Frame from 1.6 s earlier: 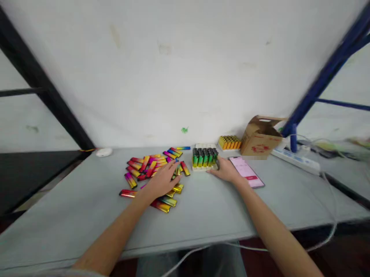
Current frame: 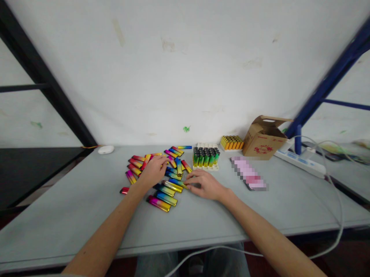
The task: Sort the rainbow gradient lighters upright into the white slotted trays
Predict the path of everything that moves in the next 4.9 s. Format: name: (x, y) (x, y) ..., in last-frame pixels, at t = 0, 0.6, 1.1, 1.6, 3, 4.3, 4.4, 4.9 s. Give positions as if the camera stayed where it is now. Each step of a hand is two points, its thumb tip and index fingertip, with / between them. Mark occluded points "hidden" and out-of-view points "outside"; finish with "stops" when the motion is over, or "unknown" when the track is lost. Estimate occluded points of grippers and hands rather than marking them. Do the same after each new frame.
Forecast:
red-gold gradient lighter: (187, 166) (187, 166) (187, 166) (187, 166) (187, 166) (194, 174) stops
left hand: (166, 162)/(172, 163) (166, 157)/(172, 163) (167, 158)/(169, 160) (167, 158)/(169, 160) (174, 171)/(182, 164) (156, 157)/(157, 157) stops
right hand: (188, 188)/(183, 186) (184, 191)/(179, 183) (182, 195)/(174, 190) (184, 194)/(179, 189) (185, 188)/(179, 173) (194, 178)/(191, 168) (193, 177)/(191, 167) (191, 170)/(190, 169)

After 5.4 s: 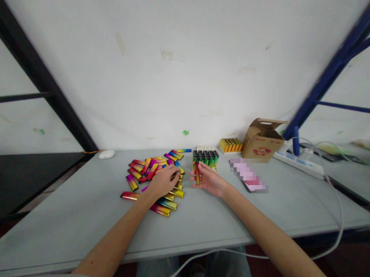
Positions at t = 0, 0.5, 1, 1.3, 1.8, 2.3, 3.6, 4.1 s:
red-gold gradient lighter: (197, 174) (196, 173) (191, 178) stops
left hand: (179, 173)/(181, 175) (177, 172)/(178, 176) (176, 172)/(177, 176) (175, 172)/(176, 176) (177, 171)/(178, 175) (176, 171)/(177, 174) (173, 169)/(174, 172) (167, 163)/(169, 165)
right hand: (198, 165)/(195, 166) (196, 169)/(192, 169) (192, 181)/(186, 177) (203, 176)/(199, 174) (244, 162)/(239, 156) (248, 162)/(238, 164) (192, 176)/(190, 177) (197, 181)/(187, 179)

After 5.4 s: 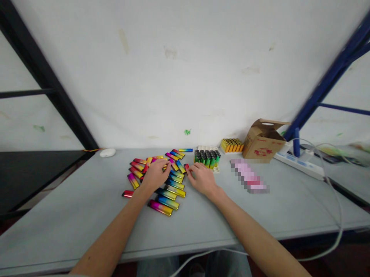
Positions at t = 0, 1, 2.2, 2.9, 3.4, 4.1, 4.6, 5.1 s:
silver-gold gradient lighter: (177, 192) (177, 192) (180, 191) (174, 186) (188, 166) (181, 176) stops
left hand: (169, 164)/(172, 167) (164, 162)/(165, 163) (154, 160)/(155, 161) unknown
right hand: (189, 171)/(189, 173) (181, 186)/(179, 187) (182, 197)/(182, 196) (179, 184)/(178, 186) (191, 165)/(189, 168) (189, 172)/(186, 171) (189, 174)/(188, 176) (185, 178)/(184, 176)

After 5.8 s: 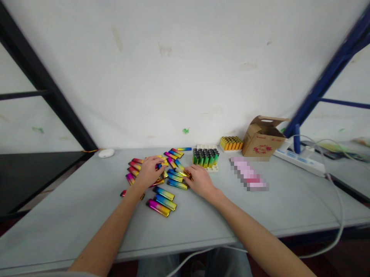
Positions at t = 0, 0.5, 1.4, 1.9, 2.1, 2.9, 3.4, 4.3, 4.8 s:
silver-gold gradient lighter: (180, 174) (191, 158) (195, 166) (200, 168) (199, 169) (199, 170) (197, 170) (194, 172) (201, 165)
right hand: (185, 177)/(184, 175) (192, 157)/(191, 161) (189, 170)/(190, 164) (198, 156)/(198, 169) (198, 159)/(197, 170) (200, 159)/(198, 168) (197, 162)/(197, 169) (192, 166)/(192, 171) (205, 162)/(200, 162)

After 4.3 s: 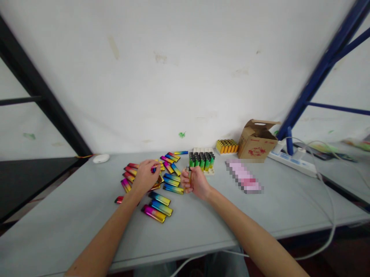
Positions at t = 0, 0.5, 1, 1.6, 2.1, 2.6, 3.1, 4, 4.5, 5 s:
red-gold gradient lighter: (185, 179) (185, 179) (185, 179) (185, 179) (185, 179) (185, 179) (185, 179) (194, 181) (199, 168) (208, 165)
silver-gold gradient lighter: (190, 176) (196, 170) (224, 160) (217, 161) (214, 163) (213, 165) (212, 165) (212, 165) hidden hidden
left hand: (160, 166)/(161, 165) (160, 166)/(161, 165) (160, 166)/(162, 165) (161, 166)/(162, 166) (161, 166)/(162, 166) (164, 168)/(165, 169) (164, 168)/(165, 169) (167, 171)/(168, 169) (166, 170)/(167, 168) (165, 168)/(166, 170)
right hand: (188, 170)/(188, 175) (200, 166)/(195, 166) (221, 155)/(219, 158) (214, 161)/(217, 158) (213, 163)/(217, 158) (212, 163)/(216, 159) (214, 162)/(218, 155) (192, 186)/(192, 183) (198, 169)/(194, 167) (211, 154)/(210, 169)

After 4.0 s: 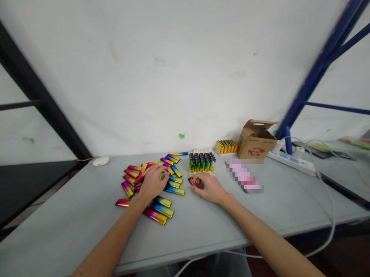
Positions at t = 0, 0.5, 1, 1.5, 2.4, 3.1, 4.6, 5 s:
red-gold gradient lighter: (195, 182) (199, 169) (208, 166) (206, 170) (208, 170) (205, 171) (197, 170) (197, 170)
right hand: (193, 187)/(192, 184) (198, 170)/(194, 168) (211, 155)/(210, 170) (206, 163)/(207, 172) (207, 160)/(209, 172) (203, 163)/(205, 173) (194, 172)/(192, 169) (195, 171)/(196, 165)

